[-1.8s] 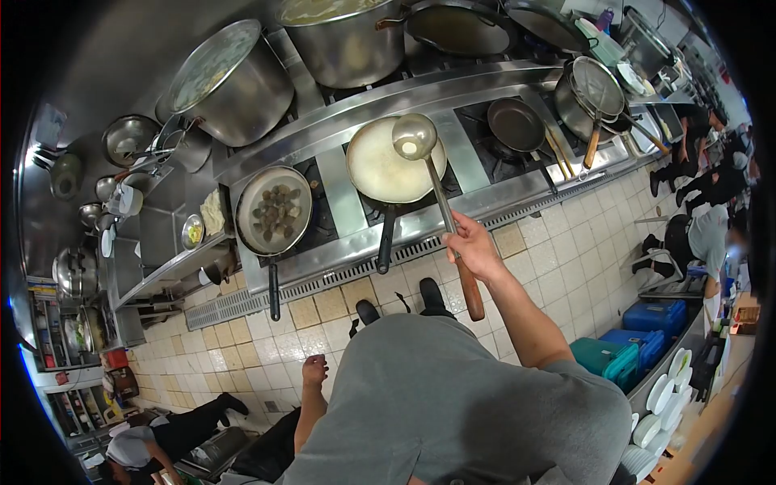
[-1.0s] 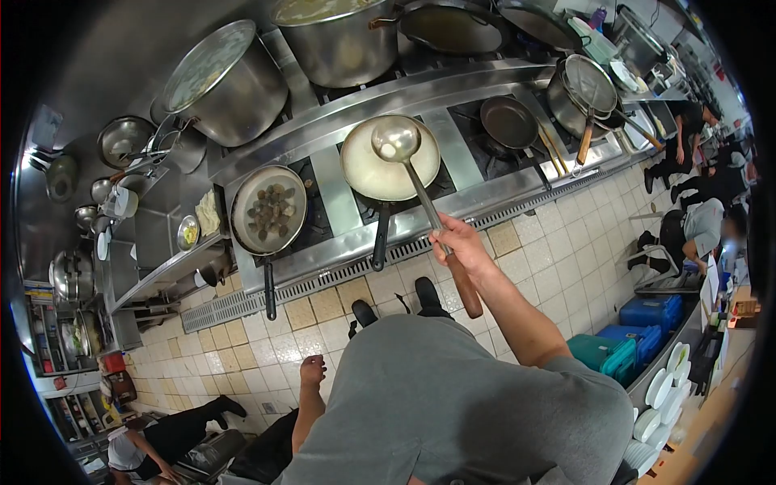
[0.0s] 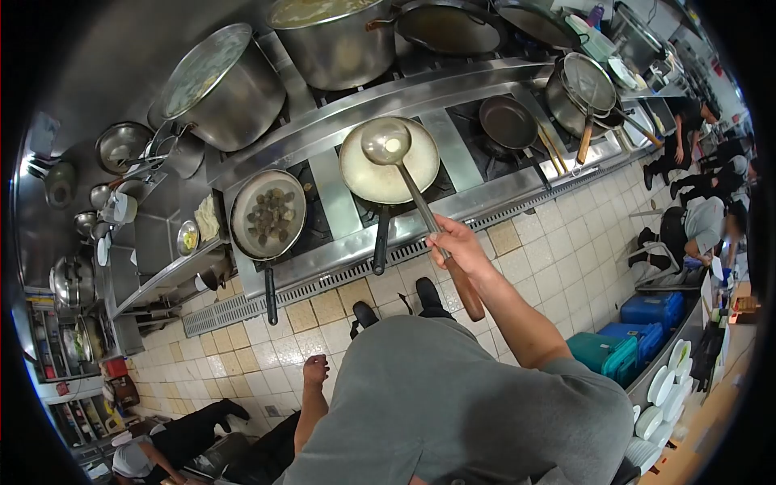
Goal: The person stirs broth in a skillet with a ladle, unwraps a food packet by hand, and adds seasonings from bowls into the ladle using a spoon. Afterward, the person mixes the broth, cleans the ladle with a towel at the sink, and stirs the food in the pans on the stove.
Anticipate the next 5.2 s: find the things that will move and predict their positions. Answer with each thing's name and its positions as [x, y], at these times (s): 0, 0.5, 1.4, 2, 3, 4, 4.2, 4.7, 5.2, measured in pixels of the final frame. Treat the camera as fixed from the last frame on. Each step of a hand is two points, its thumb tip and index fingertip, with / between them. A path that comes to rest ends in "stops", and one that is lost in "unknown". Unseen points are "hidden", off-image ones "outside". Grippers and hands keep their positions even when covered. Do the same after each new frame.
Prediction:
steel ladle with wooden handle: [421, 204] [421, 209] [431, 214] [448, 195] [419, 209] [471, 175] [464, 172] [458, 193] [429, 219]
left hand: [324, 352]/[324, 354] [324, 350]/[323, 352] [325, 356]/[325, 358] [325, 353]/[325, 355] [326, 358]/[327, 361] [325, 352]/[325, 354] [331, 359]/[331, 361] [350, 380]/[347, 382] [327, 362]/[327, 362]
right hand: [433, 233]/[425, 215] [432, 238]/[425, 220] [440, 229]/[435, 216] [453, 227]/[453, 197] [436, 222]/[429, 211] [484, 214]/[481, 181] [480, 204]/[475, 173] [468, 216]/[463, 194] [438, 236]/[440, 220]

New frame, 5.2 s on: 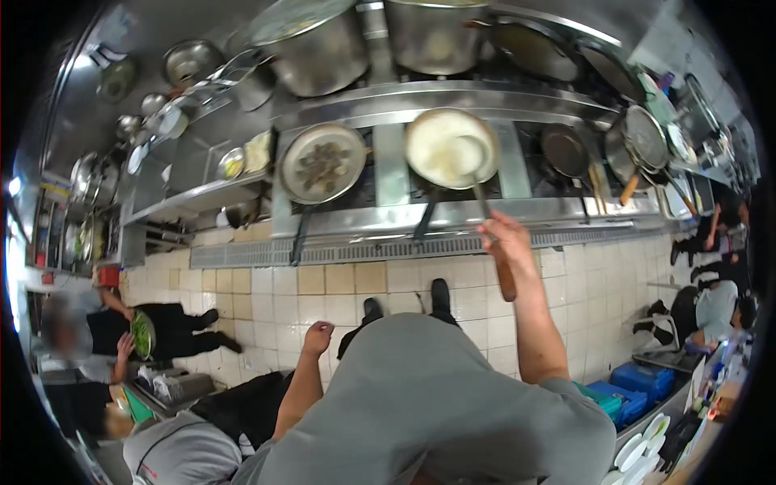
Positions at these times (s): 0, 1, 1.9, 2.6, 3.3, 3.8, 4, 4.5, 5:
steel ladle with wooden handle: [483, 204] [486, 214] [501, 192] [515, 175] [368, 184] [332, 199] [329, 202] [325, 205] [317, 215]
left hand: [330, 322]/[330, 323] [312, 315]/[313, 319] [364, 329]/[363, 334] [367, 307]/[365, 310] [310, 295]/[311, 300] [272, 312]/[275, 317] [268, 304]/[270, 307] stops
right hand: [488, 220]/[490, 209] [477, 247]/[480, 231] [512, 205]/[507, 210] [536, 218]/[528, 198] [391, 216]/[385, 199] [344, 218]/[342, 216] [339, 226]/[338, 222] [332, 234]/[332, 222] [325, 241]/[324, 233]

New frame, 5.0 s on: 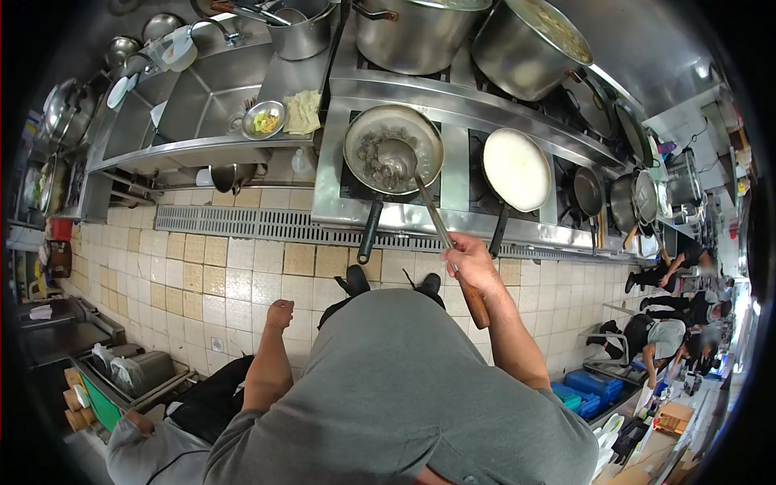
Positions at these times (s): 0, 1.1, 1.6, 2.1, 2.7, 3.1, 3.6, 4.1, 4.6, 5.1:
steel ladle with wooden handle: [436, 219] [433, 234] [313, 198] [180, 225] [102, 292] [97, 284] [166, 224] [238, 278] [239, 288] [206, 304]
left hand: [293, 298]/[291, 302] [293, 311]/[292, 314] [229, 304]/[232, 308] [189, 326]/[194, 329] [188, 353]/[195, 355] [169, 357]/[177, 360] [124, 324]/[130, 331] [122, 229]/[125, 230] [171, 88]/[177, 82] [236, 40]/[241, 26]
right hand: [446, 251]/[439, 240] [450, 277]/[446, 254] [333, 231]/[329, 219] [188, 220]/[188, 227] [106, 294]/[107, 295] [102, 285]/[103, 285] [170, 233]/[171, 236] [234, 275]/[236, 277] [236, 288]/[232, 293] [184, 296]/[190, 306]

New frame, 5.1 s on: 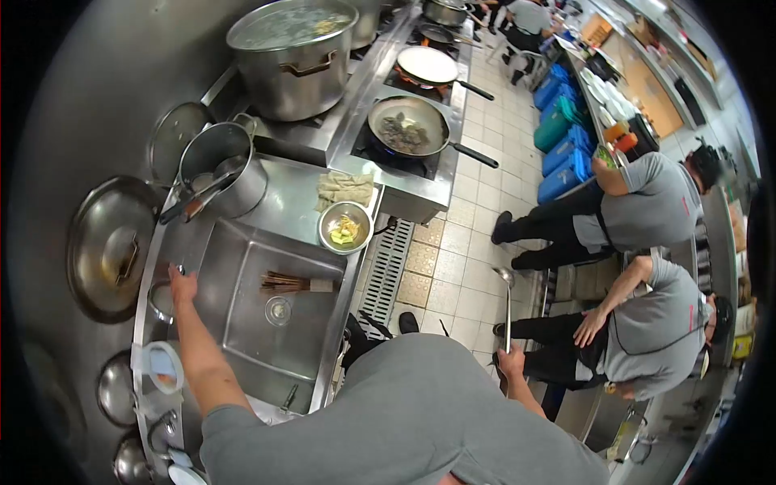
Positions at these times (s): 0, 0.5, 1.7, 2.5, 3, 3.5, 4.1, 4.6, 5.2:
steel ladle with wooden handle: [508, 321] [480, 294] [297, 332] [286, 330] [234, 336] [247, 343] [236, 329] [232, 340] [282, 361]
left hand: [190, 269]/[171, 260] [215, 291]/[211, 291] [233, 320]/[236, 318] [293, 326]/[289, 325] [229, 323]/[230, 322] [247, 333]/[244, 333] [224, 321]/[221, 320] [226, 328]/[227, 329] [274, 357]/[273, 360]
right hand: [501, 348]/[507, 344] [490, 328]/[497, 331] [356, 338]/[350, 330] [326, 331]/[314, 328] [429, 295]/[426, 288] [478, 330]/[480, 333] [471, 315]/[472, 313] [449, 306]/[448, 302] [367, 178]/[368, 166]

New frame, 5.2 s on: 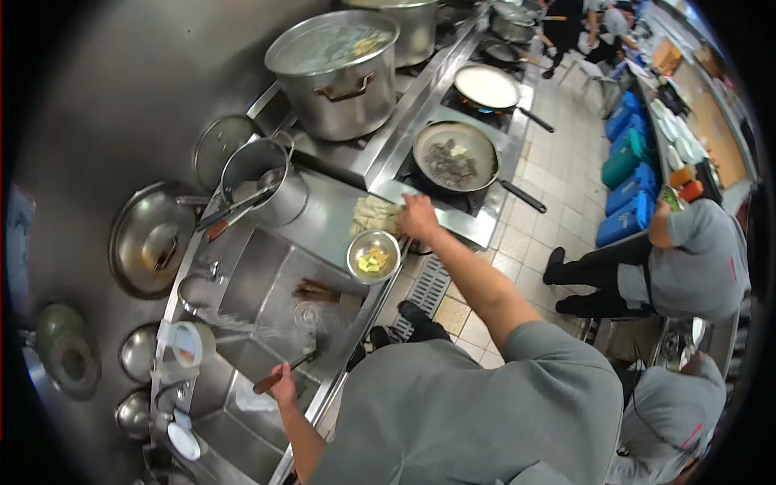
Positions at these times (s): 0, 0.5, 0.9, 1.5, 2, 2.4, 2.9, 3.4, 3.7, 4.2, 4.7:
steel ladle with wooden handle: [291, 366] [302, 372] [302, 369] [292, 356] [264, 324] [239, 328] [240, 319] [247, 310] [248, 314] [254, 323] [265, 392]
pale yellow towel: [377, 216] [380, 211] [379, 214] [470, 233] stops
left hand: [283, 361]/[283, 363] [297, 364]/[295, 367] [295, 363]/[293, 366] [282, 346]/[282, 349] [253, 316]/[247, 318] [226, 316]/[224, 319] [203, 307]/[204, 310] [213, 298]/[216, 305] [223, 306]/[224, 310] [248, 317]/[245, 317] [255, 389]/[260, 386]
right hand: [399, 211]/[404, 198] [395, 197]/[391, 187] [393, 211]/[392, 203] [486, 223]/[490, 210] [509, 263]/[509, 252] [508, 272]/[508, 268] [492, 279]/[493, 274] [494, 273]/[494, 271] [490, 278]/[492, 275] [425, 300]/[428, 302] [231, 336]/[231, 338]

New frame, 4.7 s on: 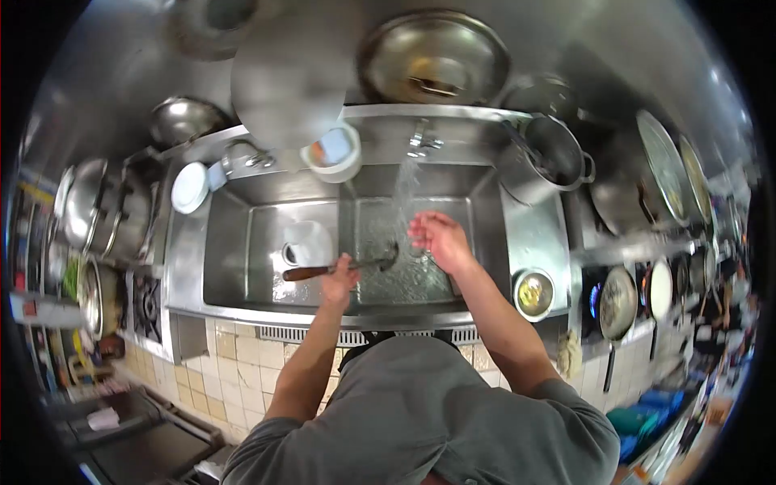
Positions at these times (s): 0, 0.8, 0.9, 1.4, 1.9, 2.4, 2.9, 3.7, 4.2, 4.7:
steel ladle with wooden handle: [347, 267] [347, 262] [340, 264] [288, 311] [317, 293] [405, 276] [456, 346] [406, 376] [430, 415] [434, 431]
left hand: [344, 255]/[347, 257] [349, 261]/[347, 256] [346, 265]/[344, 261] [282, 320]/[279, 319] [308, 305]/[303, 302] [415, 278]/[411, 273] [462, 380]/[473, 370] [310, 392]/[307, 376] [258, 381]/[258, 384] [264, 367]/[266, 369]
right hand: [424, 217]/[417, 216] [414, 177]/[412, 182] [412, 171]/[411, 178] [427, 140]/[425, 134] [434, 165]/[435, 178] [463, 293]/[437, 309] [445, 343]/[433, 335] [402, 393]/[401, 392] [425, 434]/[433, 435] [426, 442]/[427, 446]

